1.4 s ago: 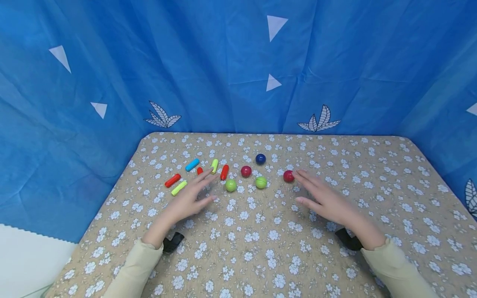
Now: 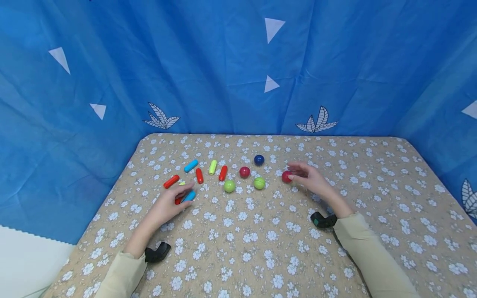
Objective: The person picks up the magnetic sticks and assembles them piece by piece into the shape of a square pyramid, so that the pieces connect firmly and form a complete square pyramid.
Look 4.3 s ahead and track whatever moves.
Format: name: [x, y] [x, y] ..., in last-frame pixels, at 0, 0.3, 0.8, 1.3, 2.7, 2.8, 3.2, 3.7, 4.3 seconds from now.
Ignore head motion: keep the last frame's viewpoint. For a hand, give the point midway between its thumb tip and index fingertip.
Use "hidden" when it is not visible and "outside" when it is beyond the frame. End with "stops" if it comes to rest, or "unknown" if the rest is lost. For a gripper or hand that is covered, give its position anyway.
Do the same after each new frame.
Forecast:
blue magnetic stick: [189, 198] [189, 197] [189, 196] [189, 197] [198, 198] [199, 198] [202, 196] [208, 195] [226, 198]
red magnetic ball: [287, 177] [287, 176] [286, 175] [286, 175] [288, 175] [288, 175] [288, 176] [289, 175] [278, 192]
left hand: [192, 194] [192, 195] [192, 194] [193, 196] [204, 197] [204, 197] [207, 195] [214, 194] [231, 199]

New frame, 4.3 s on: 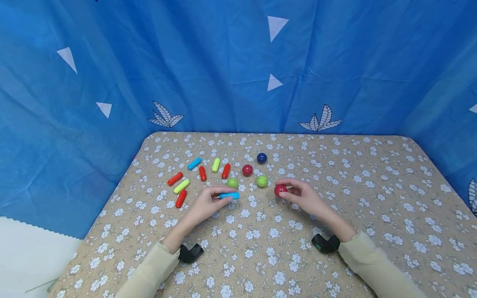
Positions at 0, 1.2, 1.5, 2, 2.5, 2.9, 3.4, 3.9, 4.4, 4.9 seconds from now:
blue magnetic stick: [229, 195] [251, 203] [251, 203] [253, 203] [256, 203] stops
red magnetic ball: [280, 190] [268, 202] [268, 202] [269, 204] stops
left hand: [233, 196] [255, 205] [255, 205] [257, 205] [252, 203] [250, 203] [249, 204] [237, 192] [232, 182] [235, 184]
right hand: [279, 190] [266, 201] [267, 202] [266, 205] stops

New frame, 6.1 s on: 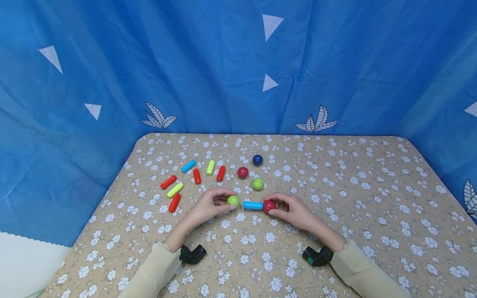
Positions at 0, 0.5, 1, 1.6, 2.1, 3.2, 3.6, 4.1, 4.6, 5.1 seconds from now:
red magnetic ball: [269, 206] [269, 206] [269, 206] [269, 205] [271, 202] [270, 206] [268, 211] [262, 220] [258, 225] [255, 228]
green magnetic ball: [233, 201] [235, 202] [237, 203] [237, 203] [239, 203] [239, 199] [240, 195] [244, 194] [249, 194] [253, 195]
left hand: [234, 202] [235, 203] [237, 204] [237, 204] [238, 203] [238, 198] [239, 195] [243, 193] [247, 194] [250, 194]
right hand: [266, 208] [266, 208] [266, 207] [266, 207] [268, 203] [270, 204] [269, 209] [265, 219] [261, 224] [261, 225]

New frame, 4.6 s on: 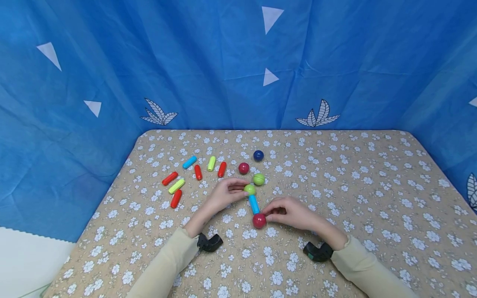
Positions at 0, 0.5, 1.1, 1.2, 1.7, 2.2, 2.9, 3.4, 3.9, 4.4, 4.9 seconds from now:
red magnetic ball: [259, 221] [256, 223] [258, 224] [258, 223] [256, 224] [255, 225] [257, 230] stops
red magnetic stick: [198, 172] [198, 172] [198, 172] [198, 172] [198, 172] [198, 172] [199, 173] [199, 177] [202, 176] [222, 184] [236, 193]
left hand: [248, 190] [251, 190] [250, 192] [250, 191] [216, 175] [196, 169] [199, 170] [200, 175] [204, 174] [226, 185] [241, 194]
right hand: [263, 219] [262, 221] [268, 195] [266, 193] [253, 191] [251, 192] [254, 198] stops

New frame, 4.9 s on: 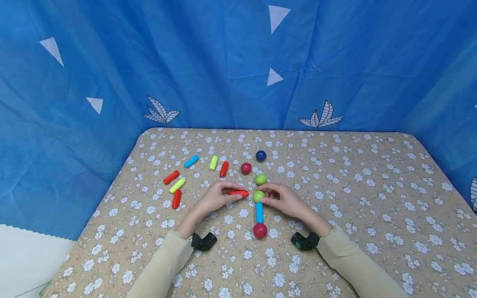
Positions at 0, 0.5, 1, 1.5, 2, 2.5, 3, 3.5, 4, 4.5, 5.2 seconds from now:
red magnetic stick: [238, 194] [243, 196] [243, 196] [244, 196] [246, 198] [248, 198] [249, 198] stops
red magnetic ball: [246, 168] [246, 168] [246, 168] [246, 168] [246, 168] [246, 168] [246, 168] [246, 168] [246, 168] [245, 170] [231, 186]
left hand: [243, 194] [248, 198] [247, 197] [246, 199] [245, 199] [244, 199] [243, 198] [238, 187] [247, 165] [248, 170] [232, 187]

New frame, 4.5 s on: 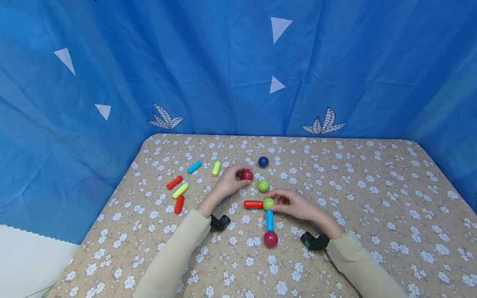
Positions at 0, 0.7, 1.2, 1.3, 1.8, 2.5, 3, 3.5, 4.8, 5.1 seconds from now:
blue magnetic stick: [270, 220] [270, 220] [270, 221] [270, 220] [270, 220] [270, 220] [270, 219] [269, 219] [261, 228] [254, 231]
red magnetic ball: [271, 239] [270, 239] [270, 239] [271, 239] [270, 238] [271, 237] [271, 237] [270, 237] [251, 243] [239, 242]
green magnetic ball: [268, 204] [269, 204] [269, 203] [269, 204] [269, 203] [269, 202] [269, 202] [269, 202] [270, 214] [268, 221]
red magnetic ball: [247, 175] [233, 191] [235, 200] [235, 200] [237, 201] [237, 200] [238, 200] [238, 200] [243, 197] [247, 196]
left hand: [250, 176] [235, 192] [236, 200] [236, 201] [236, 203] [236, 202] [237, 202] [236, 201] [241, 197] [246, 195]
right hand: [267, 205] [267, 205] [267, 205] [267, 205] [267, 204] [267, 204] [268, 203] [267, 203] [271, 215] [270, 222]

